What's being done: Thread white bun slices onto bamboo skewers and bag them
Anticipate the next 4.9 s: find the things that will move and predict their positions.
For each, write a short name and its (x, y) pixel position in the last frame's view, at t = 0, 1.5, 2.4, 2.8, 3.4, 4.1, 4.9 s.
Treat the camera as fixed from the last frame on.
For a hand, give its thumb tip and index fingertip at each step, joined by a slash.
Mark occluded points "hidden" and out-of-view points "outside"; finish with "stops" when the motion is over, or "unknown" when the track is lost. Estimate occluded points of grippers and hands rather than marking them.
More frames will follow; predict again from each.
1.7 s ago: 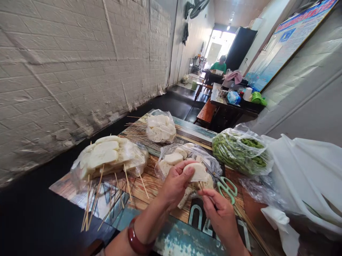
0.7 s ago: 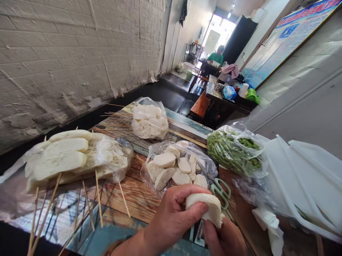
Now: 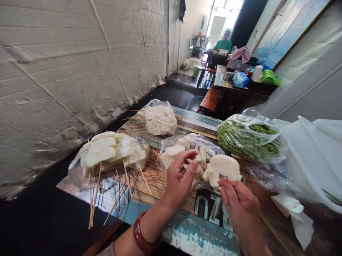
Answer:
white bun slice: (224, 167) (233, 164) (206, 172) (205, 170) (206, 171) (205, 171) (208, 175)
white bun slice: hidden (205, 160) (195, 149) (197, 151) (201, 153) (202, 155) (203, 161)
bamboo skewer: (225, 179) hidden (210, 183) (209, 181) (210, 181) (209, 181) hidden
left hand: (196, 162)/(197, 153) (209, 160)/(196, 147) (195, 148)/(193, 143) (198, 149)/(196, 145) (203, 152)/(198, 145) (198, 150)/(198, 146) (207, 159)/(207, 152)
right hand: (222, 183)/(215, 186) (238, 185)/(222, 183) (209, 187)/(201, 187) (209, 185)/(202, 183) (209, 184)/(202, 187) (209, 184)/(202, 188) (209, 186)/(205, 197)

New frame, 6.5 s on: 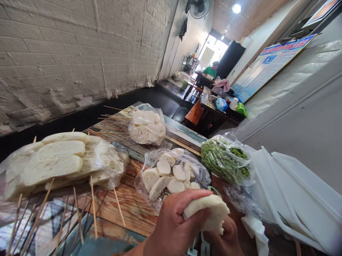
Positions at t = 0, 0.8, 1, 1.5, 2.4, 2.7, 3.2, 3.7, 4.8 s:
white bun slice: (215, 223) (210, 221) (201, 207) (203, 209) (221, 194) (220, 196) (226, 199) (222, 218) (219, 205)
white bun slice: (207, 207) (204, 202) (195, 187) (198, 192) (220, 177) (221, 180) (225, 181) (212, 194) (212, 182)
white bun slice: hidden hidden hidden hidden hidden hidden (193, 195) (192, 182) (179, 169)
left hand: (214, 212)/(218, 200) (208, 202)/(211, 194) (197, 187)/(198, 179) (203, 190)/(205, 189) (169, 178)/(169, 171) (153, 183)/(155, 181) (193, 198)/(181, 181) (188, 174)/(190, 168) (180, 171)/(172, 156)
right hand: (205, 228)/(205, 237) (205, 229)/(205, 240) (203, 226)/(195, 232) (200, 226)/(194, 236) (224, 207)/(210, 206) (225, 210)/(209, 208) (231, 214)/(212, 211) (229, 236)/(211, 239) (218, 217)/(211, 222)

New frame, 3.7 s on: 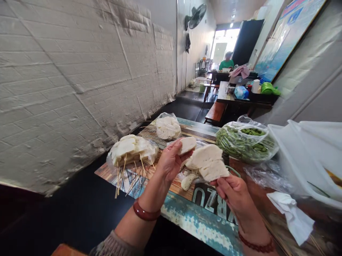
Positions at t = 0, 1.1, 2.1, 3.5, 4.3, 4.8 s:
white bun slice: (214, 170) (217, 166) (220, 160) (225, 157) (206, 172) (205, 172)
white bun slice: (205, 156) (212, 152) (216, 146) (222, 144) (198, 159) (198, 160)
white bun slice: (185, 145) (176, 139) hidden (180, 168) hidden hidden
left hand: (183, 141)/(185, 139) (177, 140)/(174, 134) (183, 162)/(182, 154) (206, 174)/(205, 171) (184, 140)/(184, 138) (184, 140)/(185, 140)
right hand: (215, 177)/(209, 185) (216, 174)/(213, 178) (221, 168)/(215, 172) (225, 164)/(218, 168) (208, 176)/(202, 188) (206, 177)/(202, 187)

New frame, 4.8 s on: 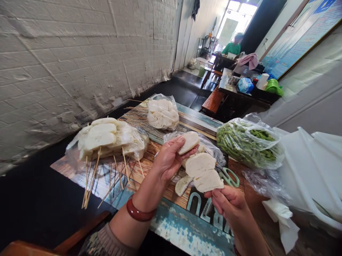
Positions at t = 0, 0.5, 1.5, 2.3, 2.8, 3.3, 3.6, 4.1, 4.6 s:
white bun slice: (200, 164) (200, 165) (200, 164) (200, 163) (202, 163) (200, 164) (202, 166) (207, 167) (209, 170)
white bun slice: (188, 142) (188, 142) (191, 145) (193, 146) (195, 148) (193, 149) (192, 152) (194, 153) (197, 156)
left hand: (188, 139)/(190, 139) (188, 139)/(190, 138) (193, 141)/(193, 137) (196, 144)/(197, 139) (198, 147)/(199, 142) (193, 146)/(199, 143) (193, 149)/(197, 144) (195, 152)/(199, 147) (197, 156)/(201, 150)
right hand: (212, 189)/(202, 198) (211, 190)/(202, 198) (211, 188)/(202, 198) (210, 187)/(201, 196) (209, 187)/(201, 194) (206, 187)/(202, 195) (207, 187)/(205, 194) (208, 184)/(207, 193) (206, 184)/(205, 192)

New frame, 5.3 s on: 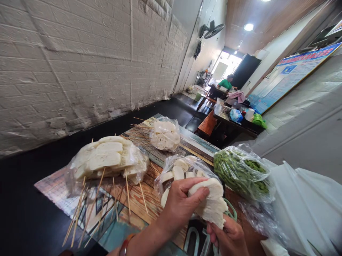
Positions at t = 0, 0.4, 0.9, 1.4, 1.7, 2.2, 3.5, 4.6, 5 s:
white bun slice: (215, 216) (215, 216) (213, 214) (212, 215) (211, 215) (212, 200) (199, 195) (203, 201) (201, 195)
white bun slice: (213, 204) (213, 204) (211, 201) (210, 202) (208, 202) (207, 183) (196, 179) (197, 183) (195, 180)
white bun slice: (207, 189) (206, 189) (204, 187) (204, 187) (204, 186) (201, 169) (189, 166) stops
left hand: (209, 189)/(211, 183) (210, 189)/(211, 183) (207, 187)/(209, 181) (209, 187)/(210, 181) (209, 185)/(210, 181) (191, 165)/(205, 170) (203, 176)/(204, 173) (200, 172)/(201, 170) (184, 160)/(199, 164)
right hand: (209, 219)/(207, 234) (210, 218)/(208, 234) (212, 217)/(210, 232) (211, 218)/(208, 233) (210, 218)/(207, 233) (215, 212)/(205, 216) (210, 216)/(203, 225) (210, 216)/(203, 224) (212, 216)/(202, 220)

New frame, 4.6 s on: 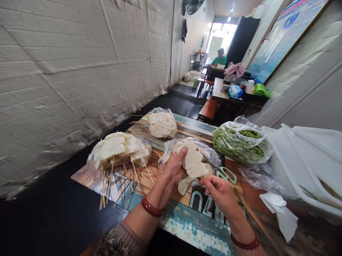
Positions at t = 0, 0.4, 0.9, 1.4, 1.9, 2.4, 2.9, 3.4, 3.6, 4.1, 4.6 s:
white bun slice: (198, 170) (196, 166) (209, 160) (200, 163) (111, 152) (116, 148) stops
white bun slice: (192, 158) (190, 155) (206, 148) (195, 151) (109, 142) (115, 140) stops
white bun slice: (185, 148) (184, 147) (201, 138) (189, 139) (107, 135) (114, 133) stops
bamboo skewer: (203, 179) (202, 176) (212, 172) (205, 177) (114, 165) (125, 168) stops
left hand: (189, 147)/(193, 146) (176, 141)/(190, 142) (189, 154)/(193, 156) (77, 215)/(103, 200) (23, 200)/(59, 186) (49, 205)/(76, 195) (132, 223)/(126, 238) (181, 193)/(188, 182) (182, 192)/(189, 182) (180, 171)/(186, 164) (177, 177)/(180, 170)
right hand: (203, 179)/(200, 187) (204, 178)/(199, 184) (216, 176)/(211, 175) (203, 185)/(202, 181) (106, 167)/(113, 173) (129, 169)/(132, 176) (234, 180)/(229, 178) (220, 184)/(219, 172) (225, 181)/(221, 171) (196, 163)/(191, 159) (189, 158)/(186, 157)

